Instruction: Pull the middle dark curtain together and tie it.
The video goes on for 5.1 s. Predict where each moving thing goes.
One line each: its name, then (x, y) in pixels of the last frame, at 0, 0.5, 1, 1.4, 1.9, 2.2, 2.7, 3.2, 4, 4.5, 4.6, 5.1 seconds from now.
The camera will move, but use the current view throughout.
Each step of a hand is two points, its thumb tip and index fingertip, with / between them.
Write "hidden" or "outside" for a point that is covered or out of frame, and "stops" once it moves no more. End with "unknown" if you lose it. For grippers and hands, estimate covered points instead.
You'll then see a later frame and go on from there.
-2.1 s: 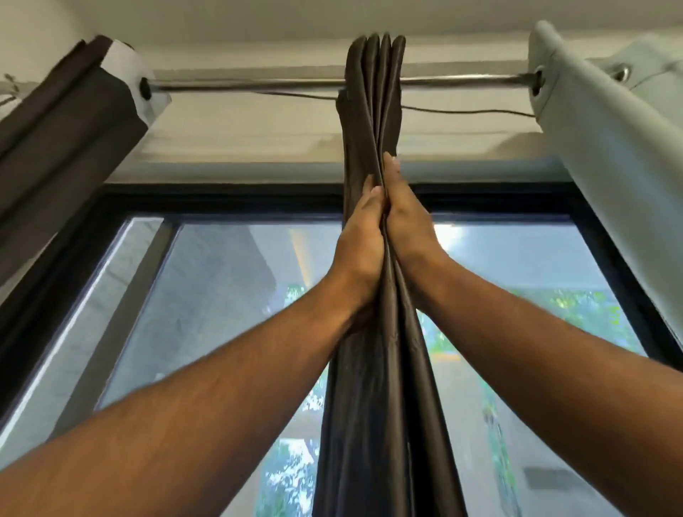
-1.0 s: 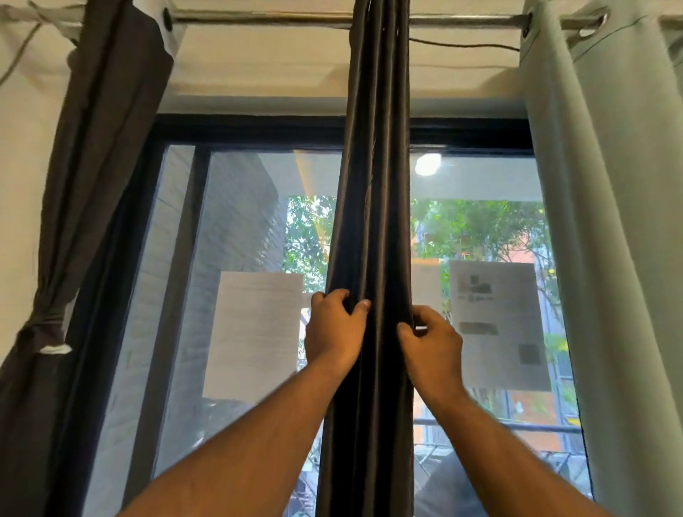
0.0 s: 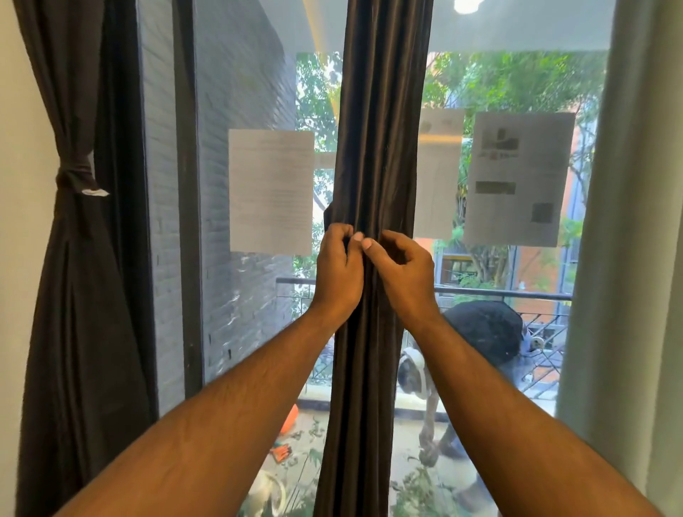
dark brown curtain: (370, 245) (365, 251) (352, 259) (365, 250) (357, 234) (356, 236) (375, 233) (366, 229) (378, 216) (384, 218) (392, 217) (382, 209)
dark brown tieback strap: (328, 216) (328, 216) (328, 216) (328, 216) (328, 216) (328, 216) (328, 216) (407, 236) (397, 230) (416, 225) (427, 228) (392, 200)
left hand: (357, 232)/(360, 238) (342, 228)/(345, 232) (331, 272)/(314, 221) (362, 294)/(355, 261) (355, 223)/(371, 249) (356, 228)/(360, 233) (387, 254)/(382, 243) (373, 254)/(375, 249) (390, 235)/(392, 196) (390, 232)/(393, 195) (373, 219)/(363, 172) (383, 214)/(395, 203)
right hand: (369, 240)/(372, 233) (364, 260)/(368, 253) (374, 260)/(377, 259) (362, 270)/(367, 270) (358, 282)/(373, 261) (378, 289)/(382, 270) (373, 278)/(359, 286) (386, 255)/(390, 232) (388, 240)/(386, 210) (397, 223)/(397, 223) (407, 225)/(408, 231) (388, 224)/(388, 232)

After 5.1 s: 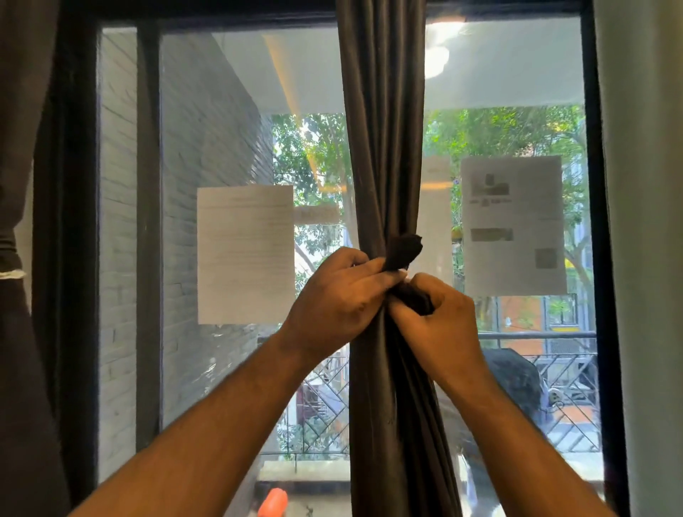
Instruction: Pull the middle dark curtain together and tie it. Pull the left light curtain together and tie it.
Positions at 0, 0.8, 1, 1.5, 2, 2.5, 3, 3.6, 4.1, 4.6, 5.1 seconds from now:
dark brown curtain: (386, 277) (389, 274) (381, 282) (402, 279) (406, 277) (411, 261) (407, 266) (439, 173) stops
dark brown tieback strap: (400, 267) (393, 258) (380, 272) (403, 282) (412, 276) (425, 257) (447, 253) (457, 247) hidden hidden hidden
light grey-green curtain: (648, 256) (648, 256) (648, 256) (648, 256) (648, 256) (648, 256) (648, 256) outside outside outside outside
left hand: (383, 279)/(396, 264) (373, 282)/(378, 274) (361, 279)/(363, 291) (383, 282)/(388, 286) (405, 288)/(396, 292) (387, 274)/(358, 280) (422, 267)/(388, 256) (650, 168)/(646, 159) outside outside outside
right hand: (389, 291)/(391, 300) (400, 257)/(400, 260) (390, 262)/(383, 272) (413, 275)/(423, 278) (418, 274)/(418, 281) (445, 242)/(439, 245) (451, 241)/(437, 235) outside outside outside outside

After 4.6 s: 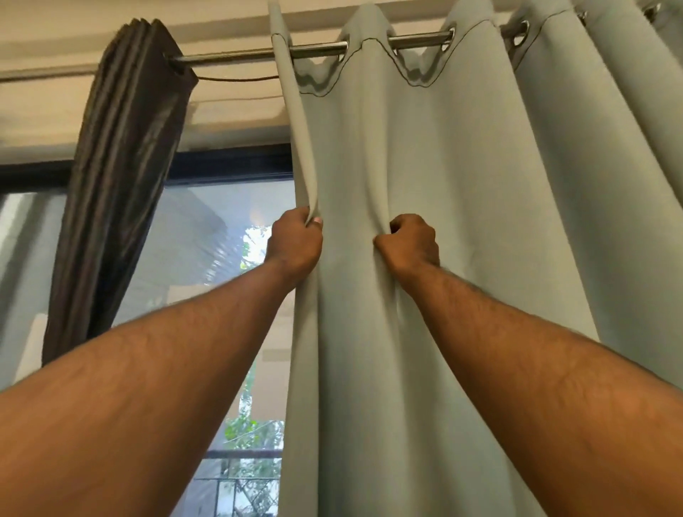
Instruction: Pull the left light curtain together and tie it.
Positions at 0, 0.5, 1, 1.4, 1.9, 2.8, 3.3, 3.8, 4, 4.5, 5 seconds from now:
light grey-green curtain: (416, 309) (517, 293) (500, 269) (413, 272) (364, 267) (454, 228) (436, 237) (385, 238) (411, 236) (477, 234) (470, 231)
left hand: (317, 214)/(320, 221) (453, 210)/(463, 211) (422, 201)/(426, 152) (369, 170)/(374, 192) (310, 168)/(320, 166) (398, 145)/(381, 145) (360, 149)/(361, 128) (345, 134)/(334, 109) (375, 132)/(362, 101) (421, 144)/(439, 101) (411, 145)/(427, 113)
right hand: (385, 240)/(386, 237) (499, 188)/(500, 193) (486, 191)/(483, 187) (393, 187)/(394, 189) (317, 182)/(314, 194) (496, 145)/(524, 99) (475, 130)/(469, 123) (352, 119)/(345, 118) (385, 105)/(382, 124) (518, 119)/(534, 91) (516, 122)/(507, 109)

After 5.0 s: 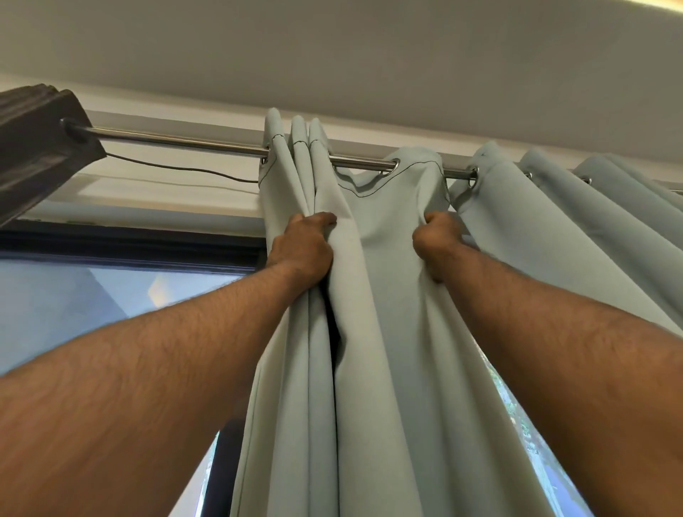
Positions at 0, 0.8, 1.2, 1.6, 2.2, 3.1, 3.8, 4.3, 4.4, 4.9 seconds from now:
light grey-green curtain: (374, 352) (273, 371) (334, 370) (387, 355) outside hidden hidden hidden hidden hidden
left hand: (312, 242)/(333, 212) (267, 244)/(247, 229) (317, 230)/(333, 220) (372, 201)/(340, 181) outside/(332, 454) unknown
right hand: (424, 235)/(416, 223) (296, 215)/(298, 208) (367, 215)/(360, 215) (365, 223)/(359, 223) outside/(338, 485) unknown

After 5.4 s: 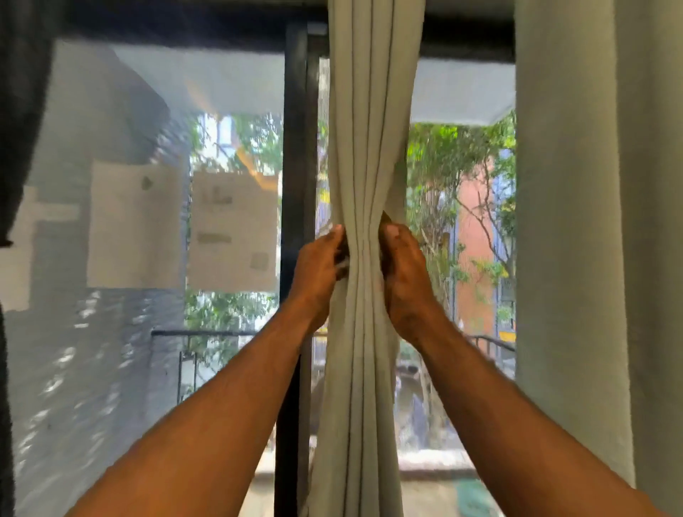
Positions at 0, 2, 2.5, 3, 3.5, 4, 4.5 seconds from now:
light grey-green curtain: (363, 288) hidden hidden (354, 289) (368, 277) (364, 329) (338, 350)

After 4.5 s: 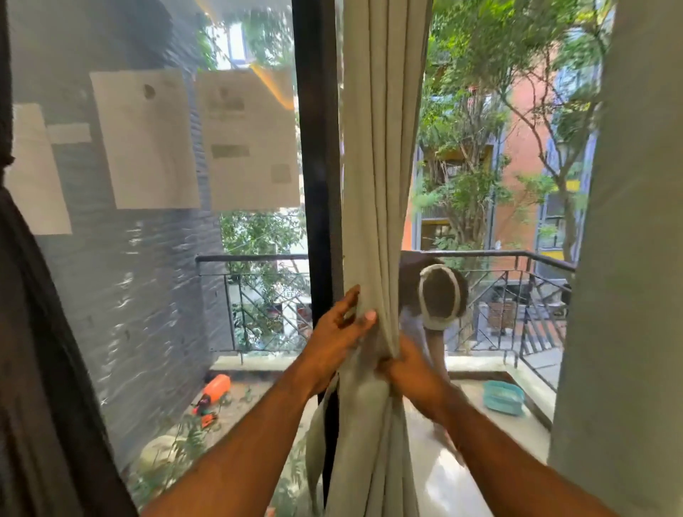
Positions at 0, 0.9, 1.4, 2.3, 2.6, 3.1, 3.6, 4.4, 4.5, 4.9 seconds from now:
light grey-green curtain: (371, 256) (372, 307) (363, 316) (360, 331) (362, 334) (353, 332) (363, 331) (346, 332) stops
light grey-green tieback strap: (317, 437) (317, 437) (315, 432) (311, 425) (328, 457) (364, 435) (364, 424) (329, 421) stops
left hand: (376, 316)/(360, 288) (367, 359)/(376, 347) (361, 361)/(355, 349) (315, 425)/(308, 421) (325, 423)/(333, 395) (358, 401)/(340, 401) (368, 444)/(354, 426) (340, 417)/(306, 358) (347, 429)/(308, 354) (352, 432)/(326, 379)
right hand: (375, 362)/(366, 325) (377, 403)/(386, 390) (359, 399)/(348, 388) (358, 399)/(352, 389) (363, 396)/(363, 382) (347, 428)/(368, 385) (366, 397)/(345, 406) (365, 396)/(352, 389) (367, 405)/(361, 385) (347, 395)/(336, 380)

